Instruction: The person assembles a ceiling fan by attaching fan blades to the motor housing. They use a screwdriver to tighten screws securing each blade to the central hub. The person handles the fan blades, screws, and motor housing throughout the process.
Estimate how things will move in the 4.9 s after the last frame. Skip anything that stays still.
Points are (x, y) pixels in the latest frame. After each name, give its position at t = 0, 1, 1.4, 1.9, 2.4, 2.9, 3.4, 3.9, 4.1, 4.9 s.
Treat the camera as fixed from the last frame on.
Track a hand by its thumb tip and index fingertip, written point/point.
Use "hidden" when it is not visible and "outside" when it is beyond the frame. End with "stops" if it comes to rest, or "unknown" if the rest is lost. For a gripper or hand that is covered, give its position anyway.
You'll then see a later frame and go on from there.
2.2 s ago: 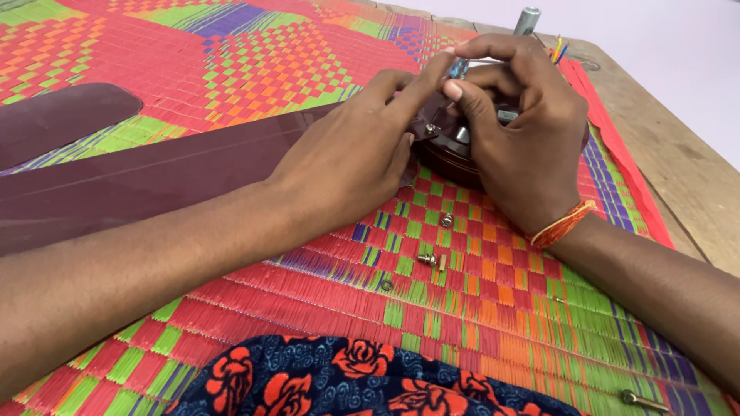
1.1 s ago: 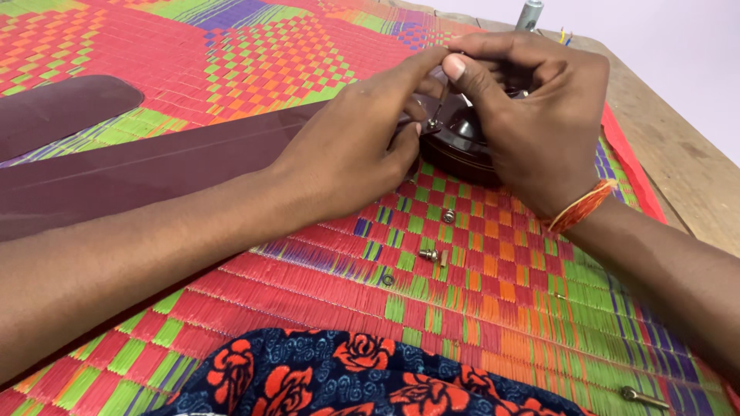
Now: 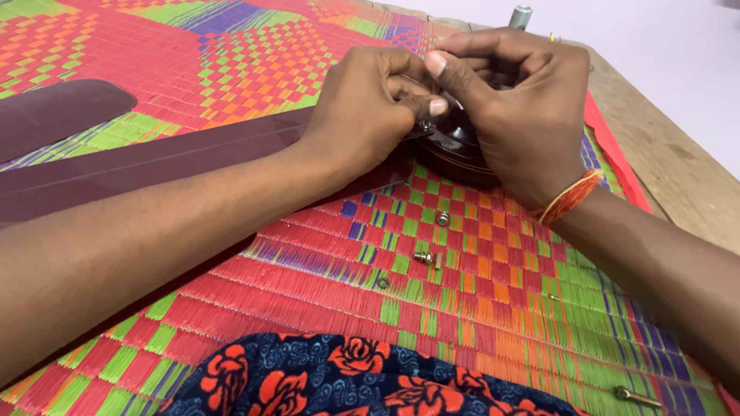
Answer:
small blue-handled screwdriver: (439, 89) (435, 87) (432, 86) (433, 84) (431, 82) (433, 83) (435, 80) (436, 80) (436, 83) (433, 72)
left hand: (440, 104)/(436, 86) (404, 90)/(450, 22) (399, 93)/(451, 26) (400, 108)/(450, 33) (391, 96)/(437, 25) (396, 103)/(434, 34) (400, 111)/(435, 17) (405, 111)/(446, 16) (406, 114)/(448, 23) (402, 108)/(427, 28)
right hand: (436, 60)/(440, 51) (443, 67)/(449, 64) (440, 62)/(442, 64) (441, 59)/(433, 55) (439, 54)/(439, 52) (436, 59)/(447, 59) (439, 57)/(445, 57) (441, 62)/(446, 60) (442, 60)/(444, 60) (428, 75)/(442, 55)

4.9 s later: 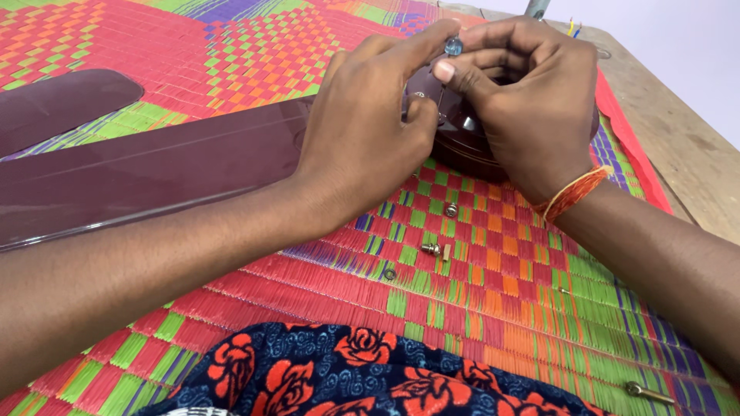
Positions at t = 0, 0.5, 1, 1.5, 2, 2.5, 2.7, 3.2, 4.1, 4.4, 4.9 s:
left hand: (417, 99)/(445, 17) (423, 104)/(449, 9) (414, 99)/(455, 14) (413, 95)/(457, 6) (420, 98)/(456, 15) (417, 98)/(459, 10) (415, 97)/(460, 13) (418, 94)/(461, 9) (418, 97)/(459, 16) (421, 90)/(453, 22) (422, 102)/(455, 5)
right hand: (445, 65)/(459, 45) (440, 57)/(456, 33) (453, 66)/(462, 45) (444, 55)/(449, 35) (455, 46)/(462, 26) (450, 50)/(460, 29) stops

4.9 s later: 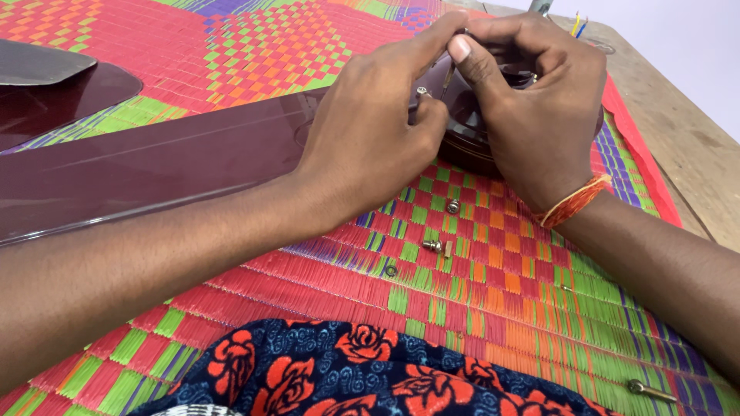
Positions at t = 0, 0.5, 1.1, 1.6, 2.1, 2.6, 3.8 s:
left hand: (428, 99)/(462, 2) (428, 95)/(457, 13) (431, 90)/outside (428, 97)/(467, 3) (434, 87)/outside (422, 89)/outside (429, 116)/(461, 26)
right hand: (458, 45)/(464, 31) (456, 44)/(471, 43) (458, 46)/(477, 52) (457, 46)/(471, 52) (460, 48)/(473, 51) (457, 47)/(467, 53) (470, 53)/(467, 49)

